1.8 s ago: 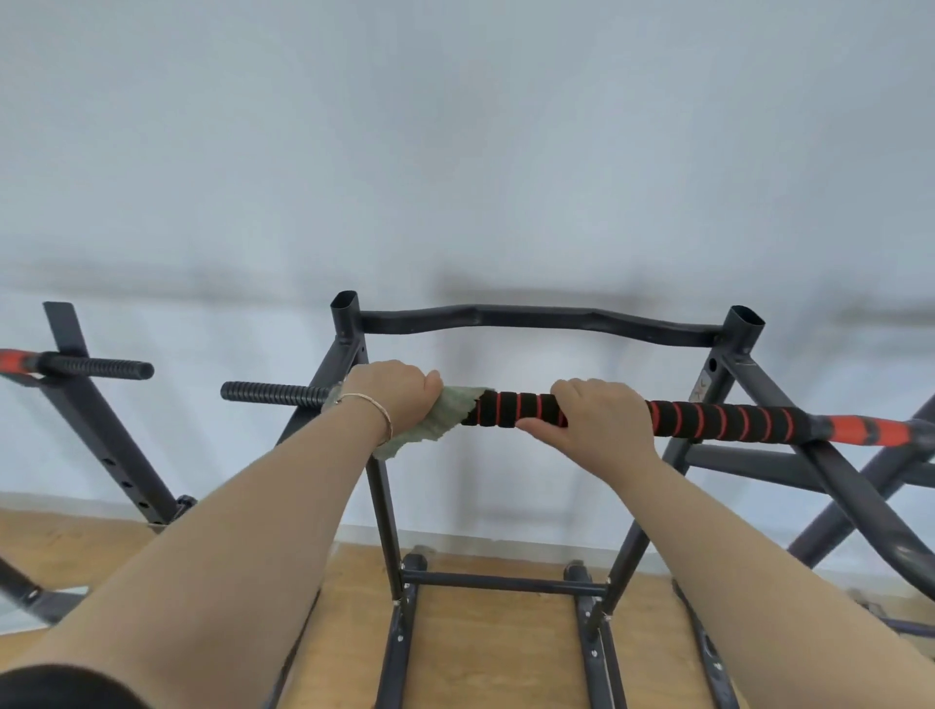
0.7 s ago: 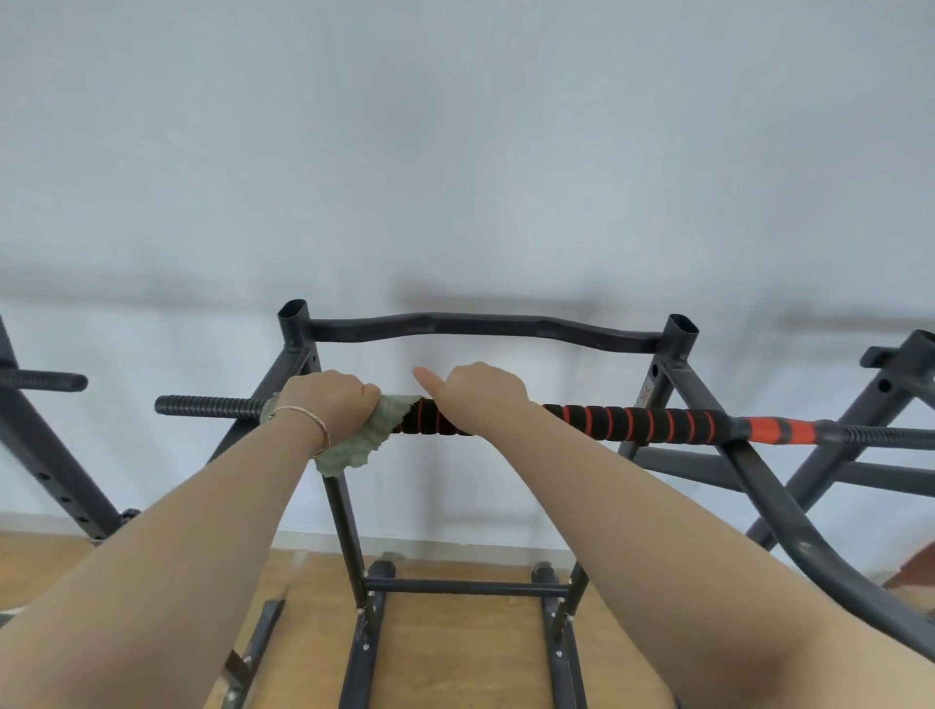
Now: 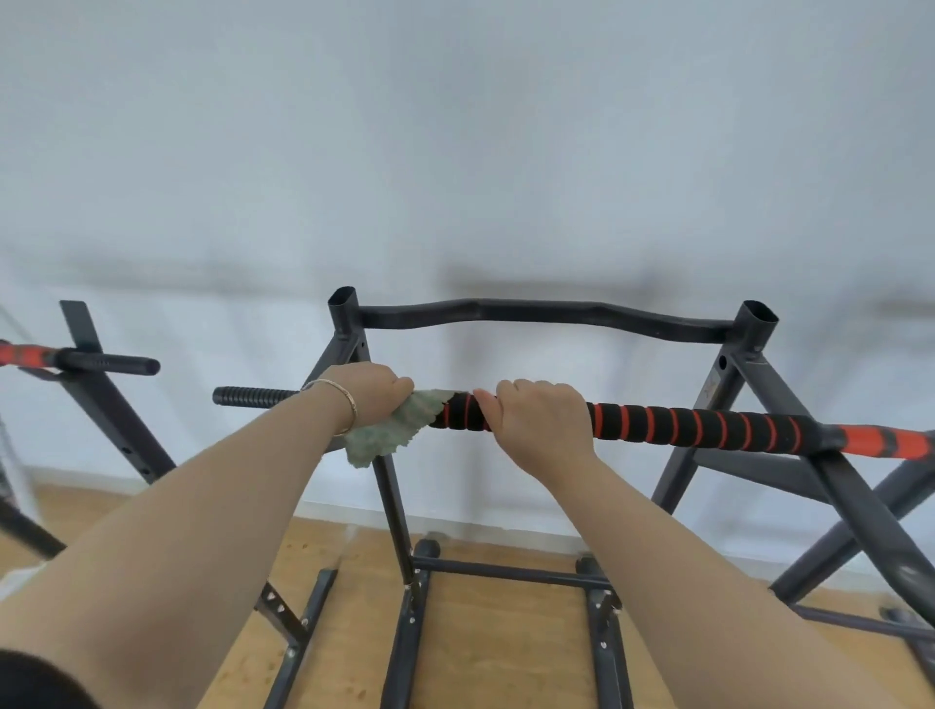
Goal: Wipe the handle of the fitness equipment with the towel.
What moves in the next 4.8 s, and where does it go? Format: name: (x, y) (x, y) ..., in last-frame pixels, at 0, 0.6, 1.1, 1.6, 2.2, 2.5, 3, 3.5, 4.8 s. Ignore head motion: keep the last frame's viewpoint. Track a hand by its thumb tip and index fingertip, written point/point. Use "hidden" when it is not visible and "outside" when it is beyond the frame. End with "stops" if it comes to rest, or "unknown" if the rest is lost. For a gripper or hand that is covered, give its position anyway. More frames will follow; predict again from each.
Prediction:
green towel: (392, 425) (381, 406) (555, 400) (535, 426) (581, 422) (598, 425) (775, 387) (700, 428) (717, 455)
black and red barbell bar: (606, 421) (574, 417) (574, 417) (588, 414) (595, 422) (599, 415) (599, 415) (610, 412) (609, 415)
left hand: (391, 375)/(382, 399) (421, 353)/(403, 369) (543, 368)/(539, 331) (511, 351)/(496, 377) (562, 372)/(533, 404) (570, 362)/(558, 379) (718, 367)/(747, 346) (629, 389)/(628, 384) (554, 395)/(547, 388)
right hand: (490, 397)/(513, 409) (464, 359)/(462, 369) (639, 343)/(622, 352) (541, 400)/(572, 401) (620, 369)/(658, 393) (651, 382)/(658, 388) (845, 322)/(839, 333) (699, 429)/(719, 410) (663, 384)/(703, 423)

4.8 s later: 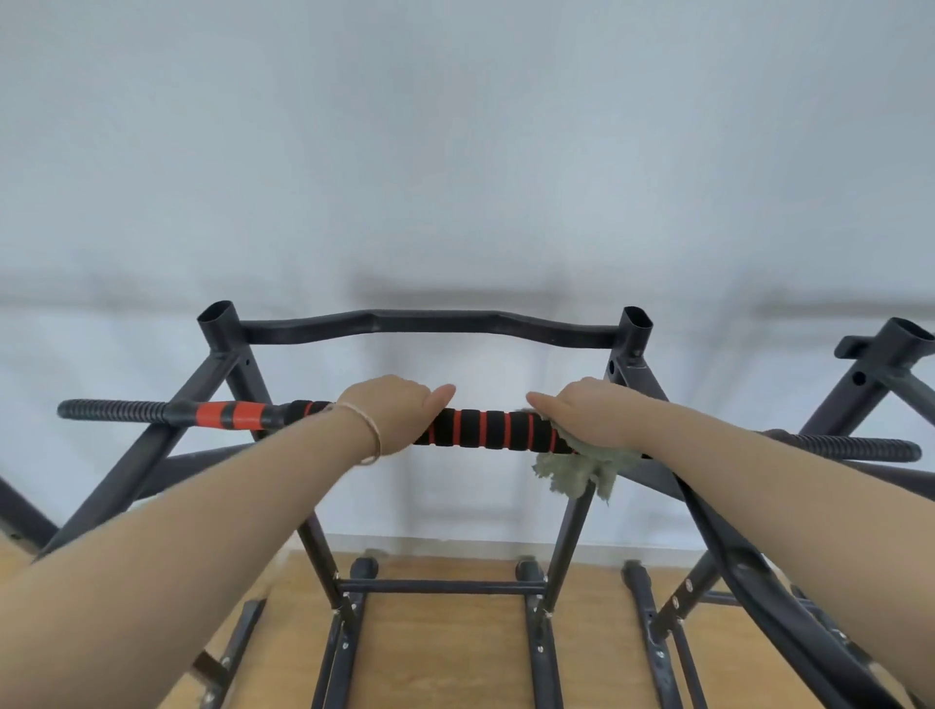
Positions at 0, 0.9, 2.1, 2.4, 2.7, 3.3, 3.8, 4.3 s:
green towel: (584, 462) (541, 434) (527, 438) (553, 452) (547, 457) (536, 448) (544, 422) (493, 434)
black and red barbell bar: (475, 428) (460, 436) (447, 432) (452, 432) (443, 433) (452, 431) (455, 427) (442, 426)
left hand: (432, 409)/(426, 402) (446, 417)/(393, 443) (415, 401)/(370, 439) (400, 410)/(360, 430) (406, 397)/(368, 423) (376, 416)/(363, 418) (346, 412)/(348, 410) (358, 386)/(342, 396)
right hand: (533, 393)/(573, 431) (509, 424)/(553, 439) (492, 413)/(537, 438) (481, 399)/(533, 443) (487, 396)/(536, 435) (500, 401)/(503, 424) (467, 439)/(466, 413) (452, 399)/(463, 414)

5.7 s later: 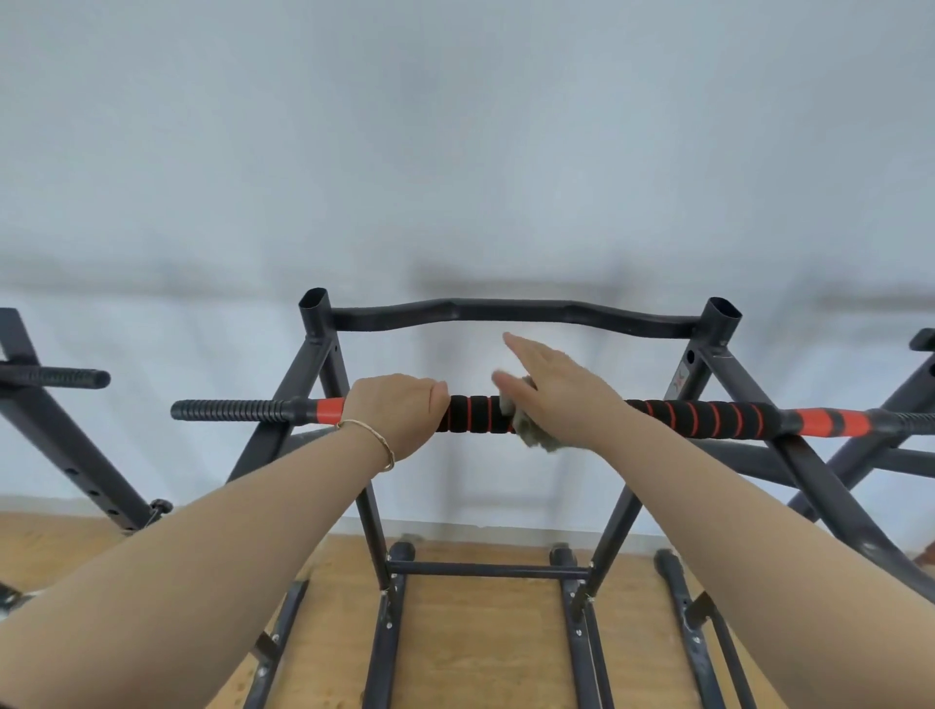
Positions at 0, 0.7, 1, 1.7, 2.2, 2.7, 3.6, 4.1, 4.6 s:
green towel: (535, 425) (511, 439) (515, 413) (502, 365) (474, 413) (506, 424) (452, 441) (452, 438) (386, 440)
black and red barbell bar: (562, 417) (564, 418) (572, 421) (577, 411) (577, 411) (588, 408) (577, 420) (579, 427) (583, 435)
left hand: (423, 414)/(425, 406) (402, 414)/(405, 397) (406, 405)/(416, 388) (435, 337)/(446, 336) (409, 418)/(408, 423) (543, 405)/(504, 394) (464, 406)/(444, 398) (445, 424)/(428, 415) (370, 395)/(351, 421)
right hand: (500, 367)/(505, 357) (488, 385)/(499, 401) (469, 341)/(476, 393) (564, 346)/(549, 353) (528, 399)/(535, 422) (573, 396)/(559, 375) (559, 397)/(584, 422) (531, 402)/(517, 383) (508, 416)/(502, 413)

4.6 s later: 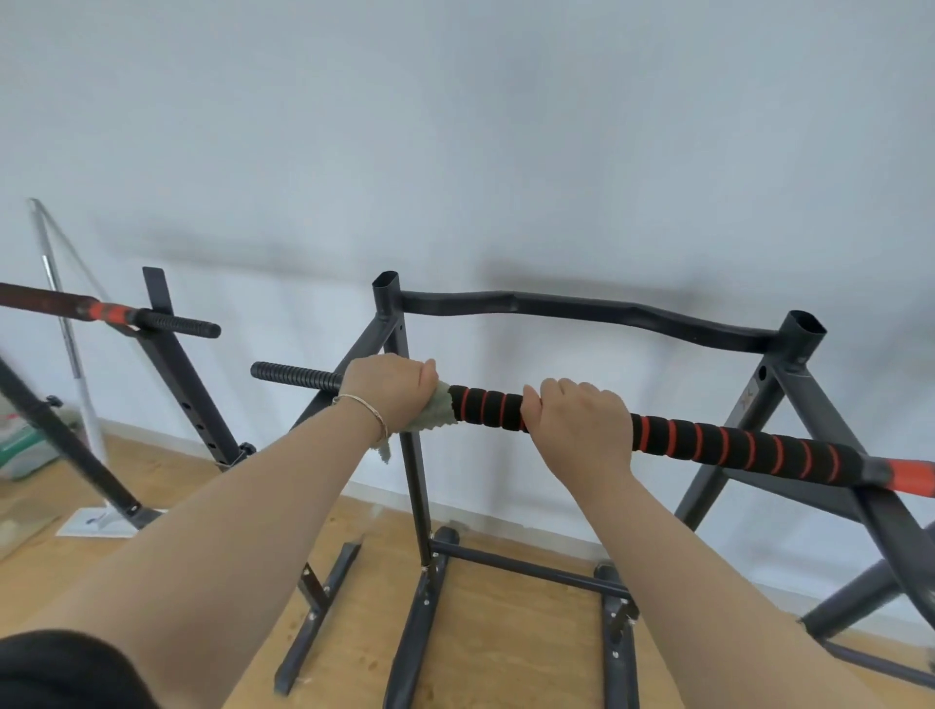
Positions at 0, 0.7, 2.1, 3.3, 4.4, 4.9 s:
green towel: (430, 411) (455, 376) (498, 407) (441, 401) (468, 377) (455, 438)
left hand: (420, 367)/(401, 389) (454, 316)/(450, 329) (478, 389)/(474, 367) (408, 373)/(407, 387) (475, 321)/(472, 323) (435, 371)/(429, 390)
right hand: (537, 396)/(540, 400) (474, 381)/(487, 395) (579, 410)/(583, 394) (559, 406)/(545, 389) (520, 370)/(521, 389) (471, 394)/(500, 403)

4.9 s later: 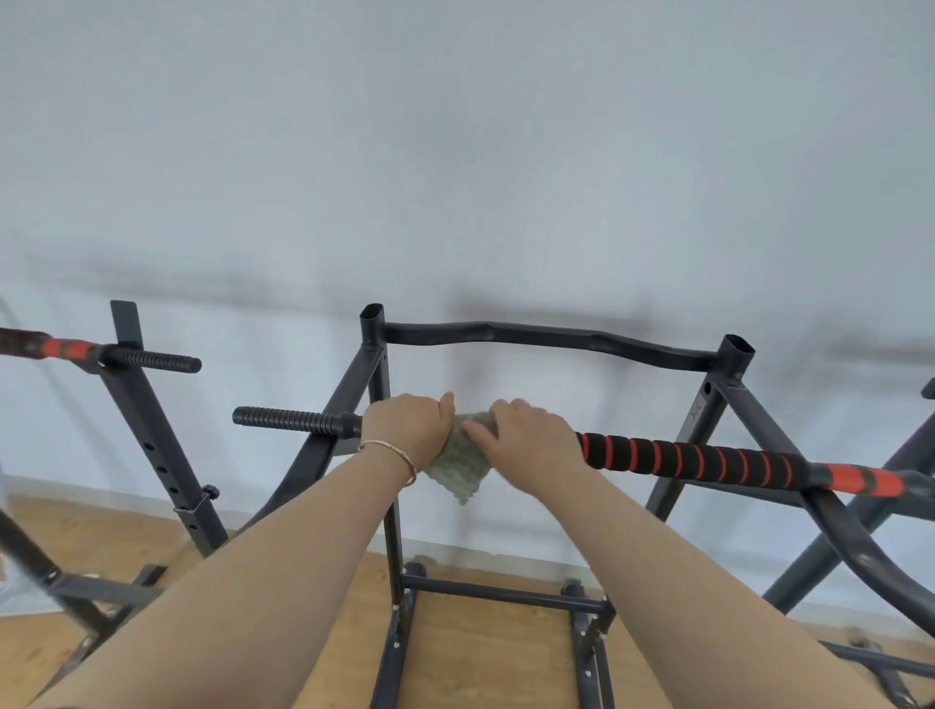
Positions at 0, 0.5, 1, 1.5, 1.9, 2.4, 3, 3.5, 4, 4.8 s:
green towel: (460, 459) (462, 446) (456, 435) (361, 410) (392, 426) (419, 450) (394, 463) (378, 456) (362, 422) (317, 432)
black and red barbell bar: (599, 450) (611, 447) (615, 441) (568, 439) (596, 444) (616, 441) (614, 437) (619, 443) (615, 437) (563, 434)
left hand: (438, 396)/(428, 415) (443, 391)/(420, 431) (423, 399)/(412, 405) (333, 345)/(328, 358) (351, 361)/(342, 373) (439, 445)/(420, 431) (416, 424)/(398, 419) (414, 433)/(380, 422) (347, 435)/(355, 415) (327, 428)/(305, 418)
right hand: (478, 416)/(500, 424) (497, 419)/(494, 416) (482, 387)/(491, 401) (397, 368)/(417, 389) (455, 390)/(460, 387) (485, 414)/(482, 394) (509, 436)/(495, 414) (476, 421)/(478, 404) (437, 405)/(479, 434) (390, 419)/(379, 401)

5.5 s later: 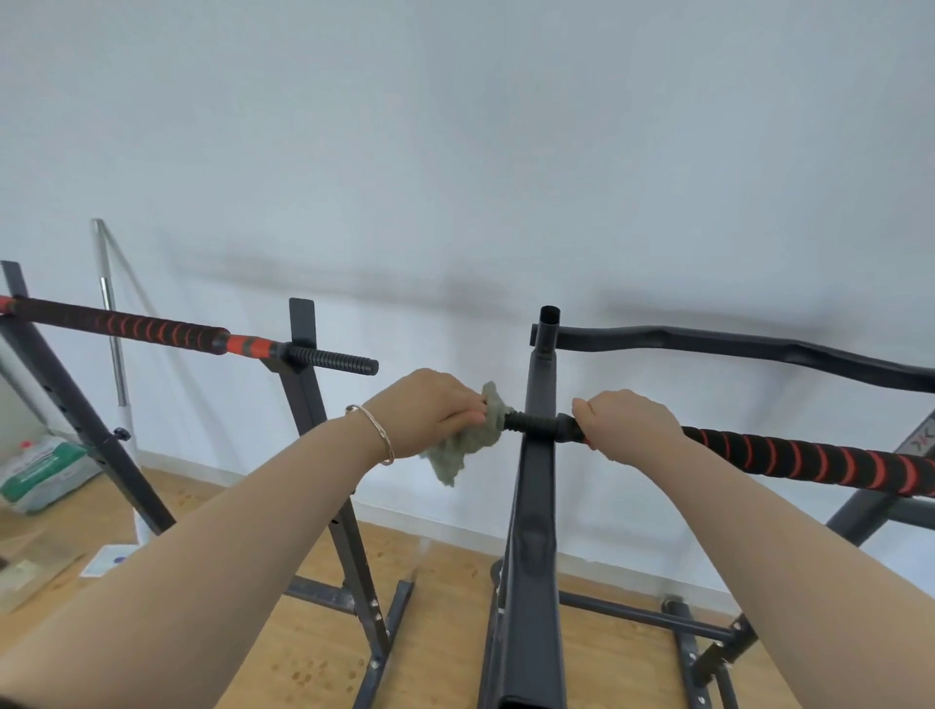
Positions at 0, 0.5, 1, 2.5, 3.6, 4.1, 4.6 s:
green towel: (467, 437) (467, 448) (508, 383) (682, 497) (767, 471) (716, 374) (647, 369)
black and red barbell bar: (847, 466) (846, 465) (873, 480) outside outside outside outside
left hand: (479, 405)/(469, 427) (510, 405)/(486, 429) (511, 341)/(514, 376) (584, 431)/(608, 420) (596, 449)/(614, 424) (636, 417)/(628, 416) (621, 348)/(637, 377)
right hand: (605, 426)/(598, 422) (607, 430)/(599, 422) (574, 397)/(577, 395) (676, 432)/(699, 471) (681, 422)/(692, 453) (735, 334)/(722, 346) (673, 350)/(663, 339)

